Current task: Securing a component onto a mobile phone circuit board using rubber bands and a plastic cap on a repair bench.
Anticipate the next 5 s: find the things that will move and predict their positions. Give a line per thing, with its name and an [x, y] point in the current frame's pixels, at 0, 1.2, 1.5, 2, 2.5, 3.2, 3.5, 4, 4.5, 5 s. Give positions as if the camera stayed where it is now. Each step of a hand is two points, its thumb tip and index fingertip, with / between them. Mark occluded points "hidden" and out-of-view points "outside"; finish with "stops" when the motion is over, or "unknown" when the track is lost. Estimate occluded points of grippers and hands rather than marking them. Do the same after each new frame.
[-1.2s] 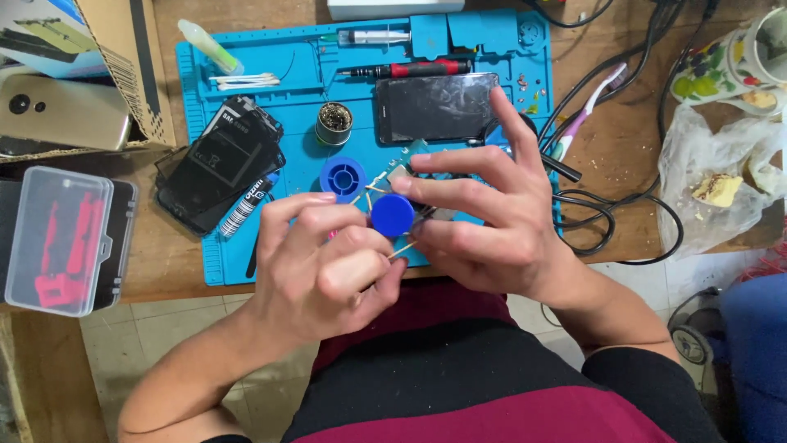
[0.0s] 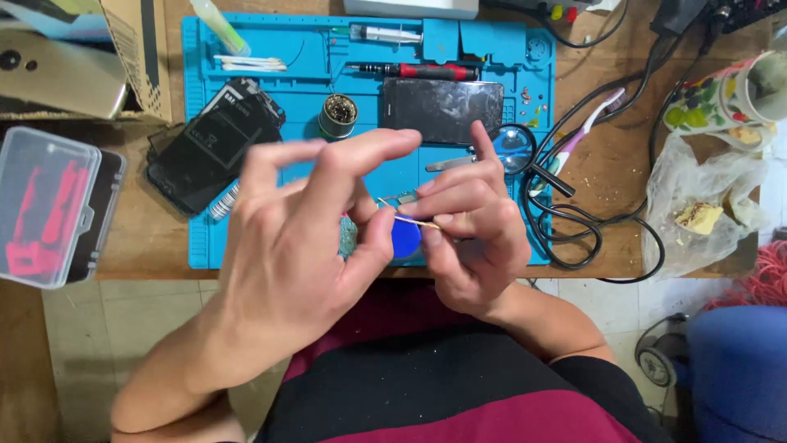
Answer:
clear plastic bottle with blue cap: [403, 239] [395, 237] [415, 234] [420, 239] [414, 240] [404, 199] [405, 203] stops
green phone circuit board: [400, 207] [415, 219] [434, 222] [455, 230] [455, 232] [442, 197] [444, 200] [448, 202] [445, 203] [441, 204]
tan rubber band: [418, 223] [395, 209] [465, 226] [470, 233] [466, 232] [455, 198] [457, 201] [460, 204] [457, 202] [453, 206]
left hand: [387, 214]/[407, 143] [387, 246]/[393, 237] [380, 266]/[359, 253] [385, 247]/[361, 236] [431, 257]/[423, 193] [421, 223]/[409, 165] [427, 225]/[414, 169] [428, 221]/[414, 168] [427, 224]/[408, 170] [420, 220]/[396, 167]
right hand: [433, 228]/[448, 230] [401, 259]/[419, 248] [450, 288]/[450, 246] [471, 280]/[489, 201] [496, 282]/[501, 175] [463, 246]/[485, 145] [466, 251]/[485, 146] [473, 241]/[495, 156] [472, 250]/[499, 153] [604, 235]/[627, 173]

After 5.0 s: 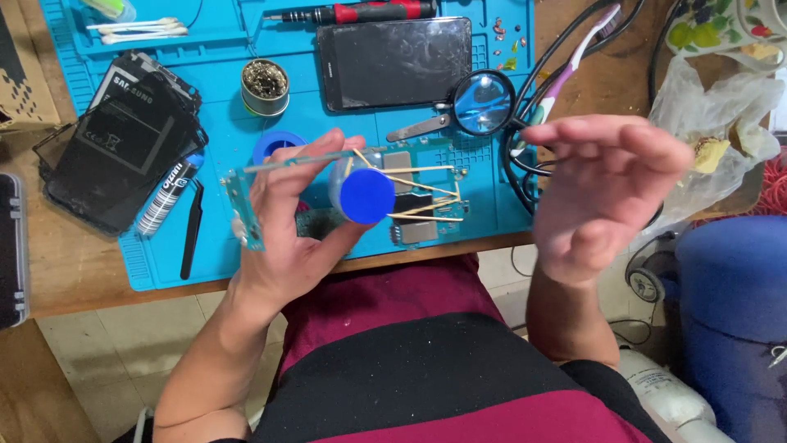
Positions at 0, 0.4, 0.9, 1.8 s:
clear plastic bottle with blue cap: [362, 194] [325, 162] [336, 145] [370, 138]
green phone circuit board: [403, 193] [375, 158] [390, 145] [416, 140]
tan rubber band: [418, 193] [388, 160] [401, 148] [436, 142]
left hand: [381, 216]/[338, 161] [356, 198]/[292, 139] [363, 188]/[313, 121] [299, 252]/[322, 209]
right hand: [600, 226]/[628, 143] [573, 194]/[611, 151] [605, 183]/[629, 160] [536, 180]/[555, 161]

